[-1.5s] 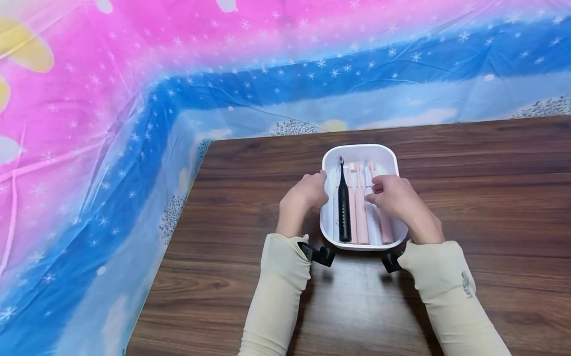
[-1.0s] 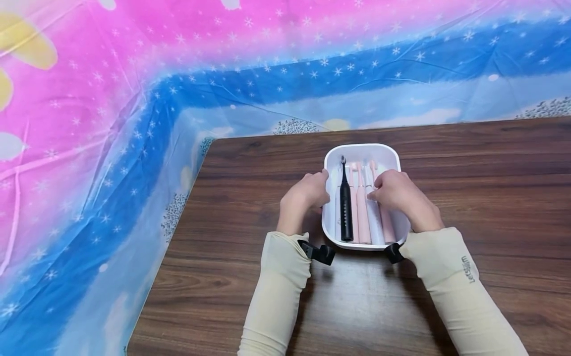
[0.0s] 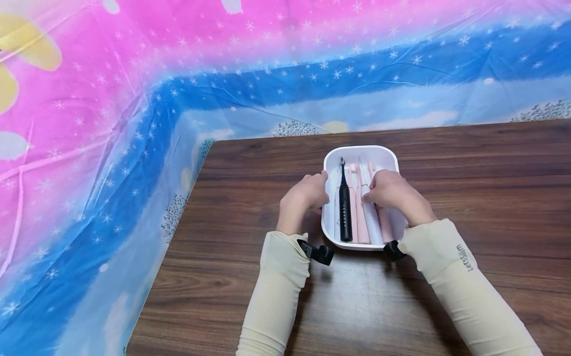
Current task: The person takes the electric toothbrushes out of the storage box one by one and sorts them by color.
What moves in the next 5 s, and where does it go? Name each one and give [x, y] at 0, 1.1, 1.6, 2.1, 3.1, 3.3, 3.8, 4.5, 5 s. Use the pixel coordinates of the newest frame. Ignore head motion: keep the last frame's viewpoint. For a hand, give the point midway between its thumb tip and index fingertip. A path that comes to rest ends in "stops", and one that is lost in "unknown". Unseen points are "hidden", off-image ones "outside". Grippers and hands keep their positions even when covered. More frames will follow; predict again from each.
white electric toothbrush: [370, 208] [389, 170] [412, 152] [429, 145] [432, 146] [432, 146] [427, 146] [432, 148] [434, 147]
right hand: [361, 198] [378, 156] [400, 141] [417, 134] [421, 138] [421, 138] [416, 140] [417, 143] [424, 140]

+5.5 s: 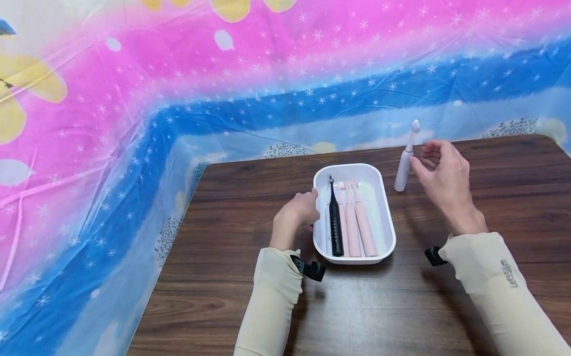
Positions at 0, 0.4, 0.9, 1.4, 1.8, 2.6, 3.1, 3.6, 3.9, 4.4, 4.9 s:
black electric toothbrush: [335, 221] [335, 221] [335, 221] [335, 221] [335, 221] [335, 221] [335, 221] [335, 219] [330, 219] [333, 215] [339, 204]
right hand: [405, 153] [390, 152] [368, 161] [351, 171] [343, 179] [332, 200] [327, 208] [327, 208] [323, 212] [325, 208] [331, 196]

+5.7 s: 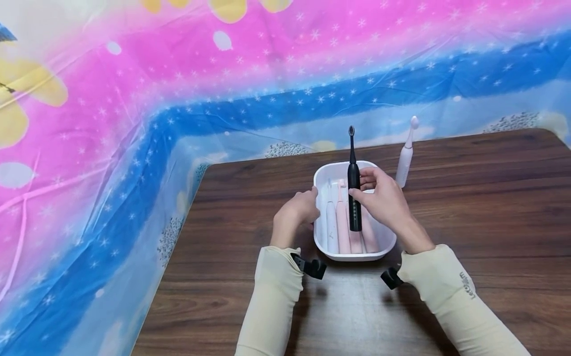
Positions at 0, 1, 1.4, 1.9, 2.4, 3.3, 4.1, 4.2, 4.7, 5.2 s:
black electric toothbrush: [354, 186] [383, 168] [403, 157] [421, 157] [429, 161] stops
right hand: [347, 181] [375, 166] [394, 156] [412, 156] [418, 161] stops

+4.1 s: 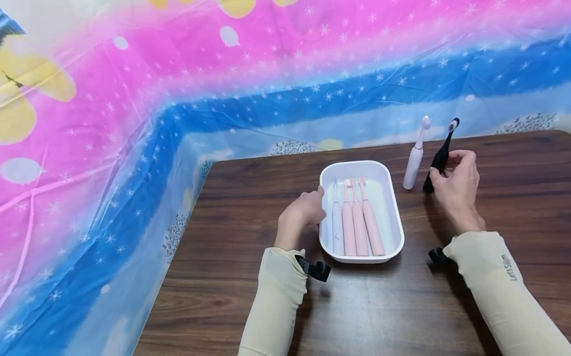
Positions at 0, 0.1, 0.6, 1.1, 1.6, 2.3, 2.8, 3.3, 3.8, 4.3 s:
right hand: [430, 161] [430, 161] [431, 161] [432, 162] [437, 164] [433, 172] [404, 176] [381, 184] [368, 189] [359, 196]

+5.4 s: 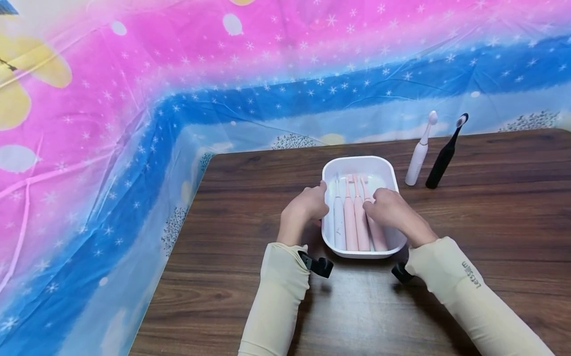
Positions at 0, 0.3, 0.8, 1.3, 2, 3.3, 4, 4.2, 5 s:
pink electric toothbrush: [373, 218] [373, 217] [370, 217] [365, 215] [363, 202] [409, 172] [425, 172] [426, 175] [420, 182]
right hand: [362, 201] [363, 206] [362, 208] [355, 208] [352, 192] [400, 165] [415, 166] [416, 170] [411, 178]

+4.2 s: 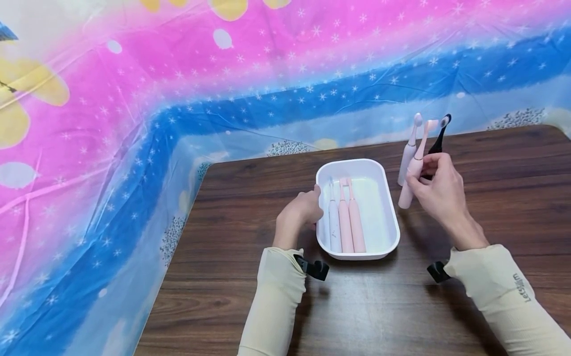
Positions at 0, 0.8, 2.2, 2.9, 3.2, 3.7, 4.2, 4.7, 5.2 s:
right hand: [405, 167] [401, 175] [404, 180] [402, 191] [381, 194] [358, 199] [351, 205] [348, 213] [349, 213]

